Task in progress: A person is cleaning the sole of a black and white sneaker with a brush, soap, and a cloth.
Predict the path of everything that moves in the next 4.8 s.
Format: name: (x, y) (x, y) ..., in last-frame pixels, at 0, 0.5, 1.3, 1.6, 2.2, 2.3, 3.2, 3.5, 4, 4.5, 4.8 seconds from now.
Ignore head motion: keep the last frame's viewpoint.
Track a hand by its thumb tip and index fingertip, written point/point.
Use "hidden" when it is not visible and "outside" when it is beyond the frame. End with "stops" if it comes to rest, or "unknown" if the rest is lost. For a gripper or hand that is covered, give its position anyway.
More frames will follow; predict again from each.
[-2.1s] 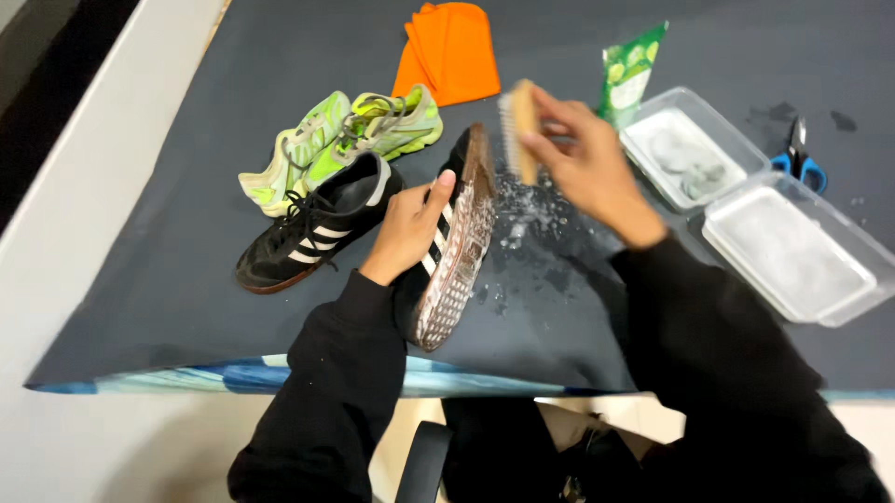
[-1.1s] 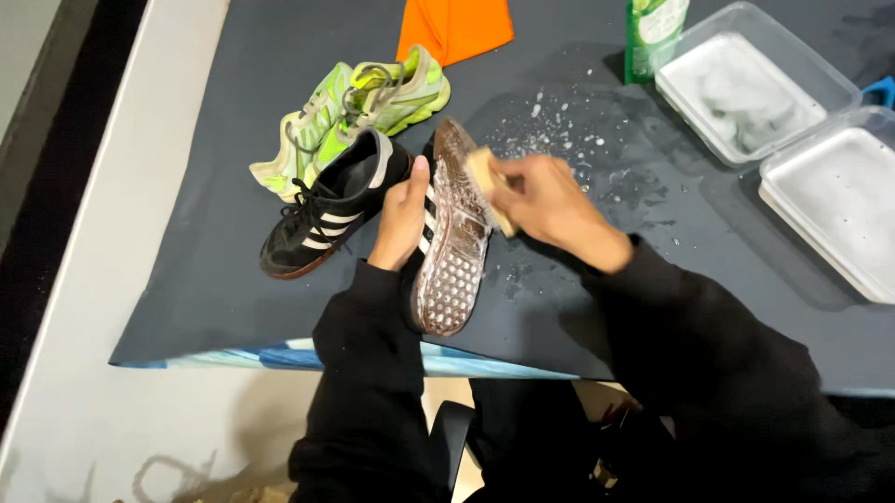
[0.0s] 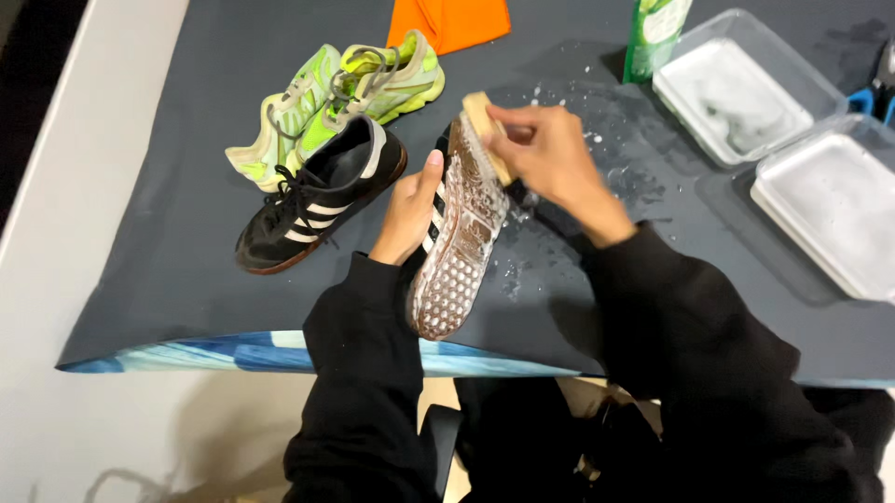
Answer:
black sneaker with white stripes and brown sole: (456, 231) (452, 236) (449, 229) (446, 229) (445, 230) (442, 227) (443, 225) (445, 223) (448, 225) (443, 216) (443, 213)
wooden scrub brush: (485, 137) (472, 140) (480, 160) (477, 154) (468, 146) (465, 173) (473, 170) (470, 167) (475, 188) (467, 212) (473, 215)
left hand: (435, 159)/(436, 204) (437, 150)/(439, 196) (419, 158)/(427, 205) (421, 157)/(421, 203) (416, 157)/(414, 204) (414, 156)/(415, 201) (413, 158)/(395, 197) (412, 156)/(395, 196) (404, 158)/(443, 187) (407, 156)/(434, 186) (405, 160)/(438, 158)
right hand: (483, 139)/(483, 108) (474, 155)/(471, 122) (482, 170)/(483, 144) (476, 166)/(477, 140) (467, 173)/(462, 151) (465, 190)/(463, 160) (472, 178)/(473, 165) (471, 174)/(473, 155) (483, 194)/(479, 178) (471, 219)/(469, 173) (481, 224)/(482, 155)

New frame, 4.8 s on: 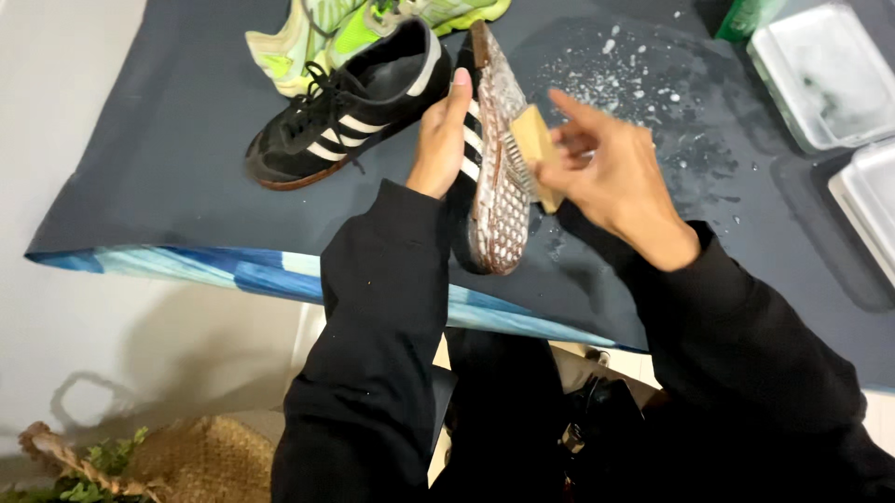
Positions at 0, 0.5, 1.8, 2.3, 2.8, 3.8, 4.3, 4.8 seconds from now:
black sneaker with white stripes and brown sole: (491, 151) (488, 150) (493, 148) (494, 160) (492, 161) (463, 174) (503, 150) (524, 149)
wooden scrub brush: (533, 156) (529, 177) (516, 219) (544, 198) (534, 222) (853, 31) (828, 39) outside
left hand: (466, 79)/(494, 88) (462, 84)/(486, 75) (459, 81)/(464, 125) (462, 92)/(479, 134) (457, 103)/(448, 140) (448, 124)/(407, 154) (494, 163)/(441, 169) (533, 128)/(470, 142)
right hand: (540, 169)/(557, 88) (535, 189)/(537, 113) (523, 251)/(537, 181) (537, 215)/(565, 159) (525, 242)/(554, 197) (836, 45)/outside (820, 53)/outside outside

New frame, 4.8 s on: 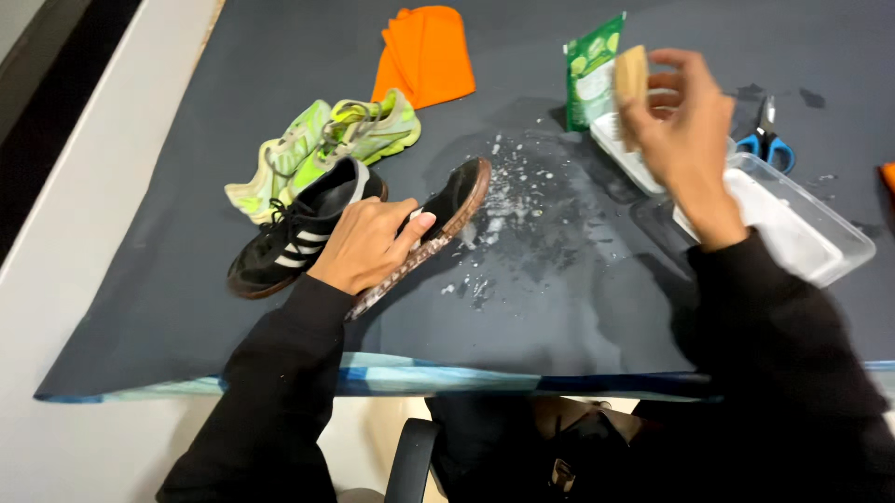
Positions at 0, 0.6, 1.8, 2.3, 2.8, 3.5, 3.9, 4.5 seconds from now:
black sneaker with white stripes and brown sole: (427, 232) (431, 239) (432, 255) (430, 250) (430, 248) (433, 219) stops
wooden scrub brush: (631, 89) (514, 179) (509, 173) (503, 183) (508, 183) (500, 162) (504, 159) (500, 172)
left hand: (428, 216)/(387, 234) (441, 199)/(409, 233) (449, 206)/(419, 238) (443, 209)/(415, 238) (442, 204)/(414, 231) (435, 229)/(406, 228) (435, 224)/(402, 223) (430, 249)/(401, 227)
right hand: (626, 98)/(652, 59) (515, 178)/(523, 154) (515, 200)/(511, 170) (505, 191)/(514, 152) (510, 190)/(511, 167) (500, 174)/(509, 134) (511, 180)/(512, 136) (514, 190)/(510, 144)

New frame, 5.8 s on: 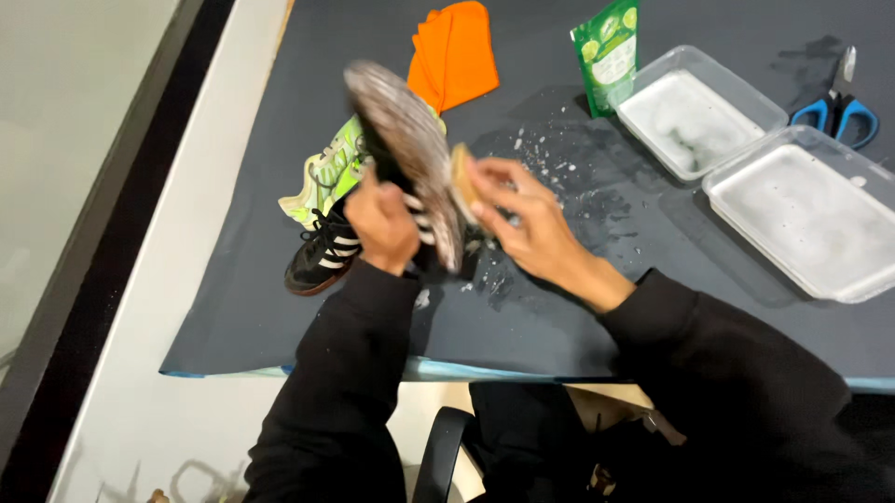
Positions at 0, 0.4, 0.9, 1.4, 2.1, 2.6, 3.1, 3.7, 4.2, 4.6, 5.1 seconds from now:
black sneaker with white stripes and brown sole: (408, 165) (394, 185) (375, 222) (416, 251) (420, 245) (431, 229) (406, 264) (356, 233) (379, 206) (352, 210) (313, 215)
wooden scrub brush: (464, 184) (437, 143) (494, 198) (452, 221) (447, 210) (445, 233) (514, 176) (845, 75) (777, 77) (775, 70) (775, 70)
left hand: (388, 188)/(380, 164) (334, 194)/(363, 219) (307, 177)/(349, 173) (408, 187)/(447, 194) (391, 200)/(426, 198) (383, 222)/(401, 224) (367, 212)/(397, 212) (307, 240)/(323, 274) (358, 224)/(352, 231) unknown
right hand: (472, 207)/(464, 174) (455, 168)/(447, 124) (511, 217)/(500, 178) (476, 237)/(446, 215) (480, 228)/(447, 198) (475, 243)/(450, 216) (532, 201)/(522, 163) (841, 81)/(890, 0) (773, 87)/(803, 27) outside (809, 67)/(833, 13)

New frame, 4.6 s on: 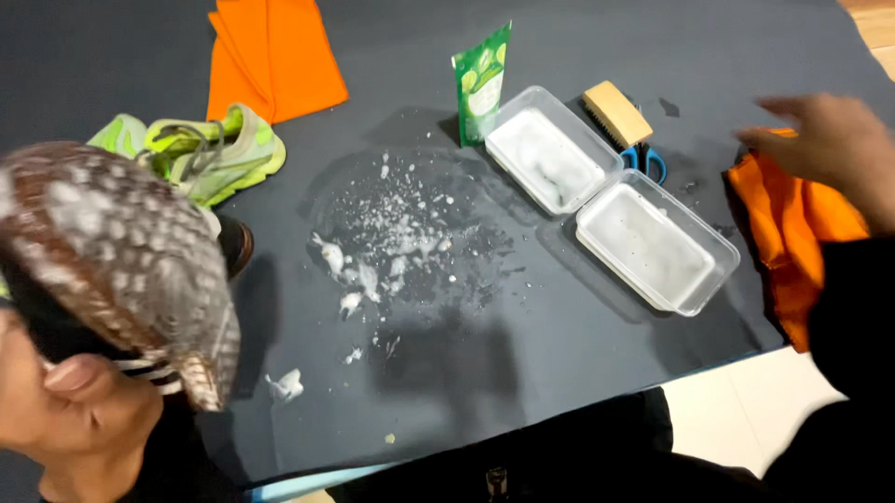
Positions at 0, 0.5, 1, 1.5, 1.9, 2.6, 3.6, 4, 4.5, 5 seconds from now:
black sneaker with white stripes and brown sole: (172, 291) (83, 312) (189, 385) (236, 348) (215, 370) (244, 367) (433, 316) (457, 299) (404, 313) (329, 349)
wooden scrub brush: (615, 115) (615, 115) (610, 108) (639, 224) (648, 239) (641, 242) (700, 225) (523, 259) (517, 250) (760, 248)
right hand: (734, 133)/(762, 105) (632, 115)/(641, 72) (617, 115)/(612, 89) (642, 240)/(638, 188) (660, 241)/(653, 203) (657, 247)/(654, 201) (677, 217)/(686, 179) (508, 267)/(512, 211) (506, 253)/(509, 220) (700, 248)/(709, 204)

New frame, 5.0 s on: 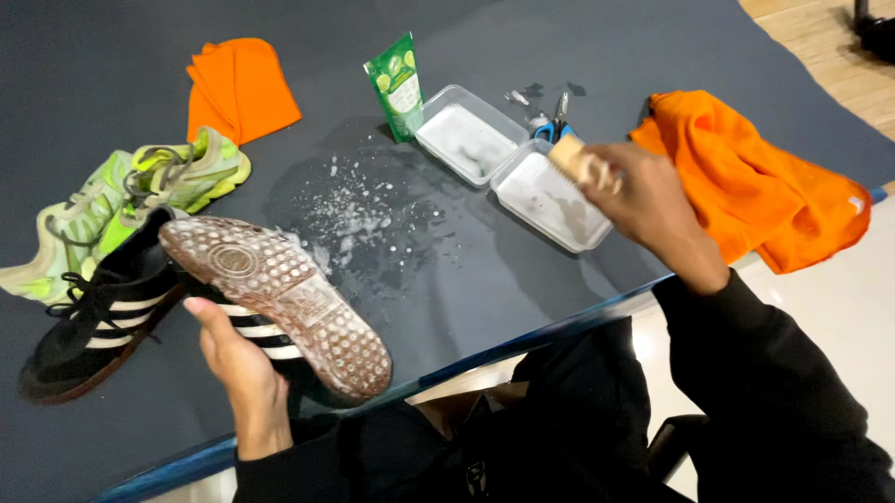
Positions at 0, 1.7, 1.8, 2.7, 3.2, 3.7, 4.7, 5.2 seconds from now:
black sneaker with white stripes and brown sole: (277, 305) (363, 317) (380, 320) (395, 314) (400, 359) (393, 350) (310, 326) (263, 343)
wooden scrub brush: (580, 162) (481, 265) stops
orange cloth: (748, 182) (430, 411) (402, 436) (400, 435) (433, 352) (397, 350) (406, 303) (383, 383)
left hand: (190, 290)/(233, 289) (342, 345)/(365, 336) (377, 366)/(394, 355) (410, 379)/(418, 360) (381, 362)/(396, 342) (404, 384)/(394, 391) (241, 332)/(283, 352) (206, 367)/(261, 359)
right hand: (583, 189)/(583, 151) (480, 409)/(482, 361) (418, 409)/(424, 386) (421, 376)/(429, 339) (435, 275)/(432, 255) (399, 272)/(398, 249) (387, 293)/(392, 251) (413, 358)/(401, 332)

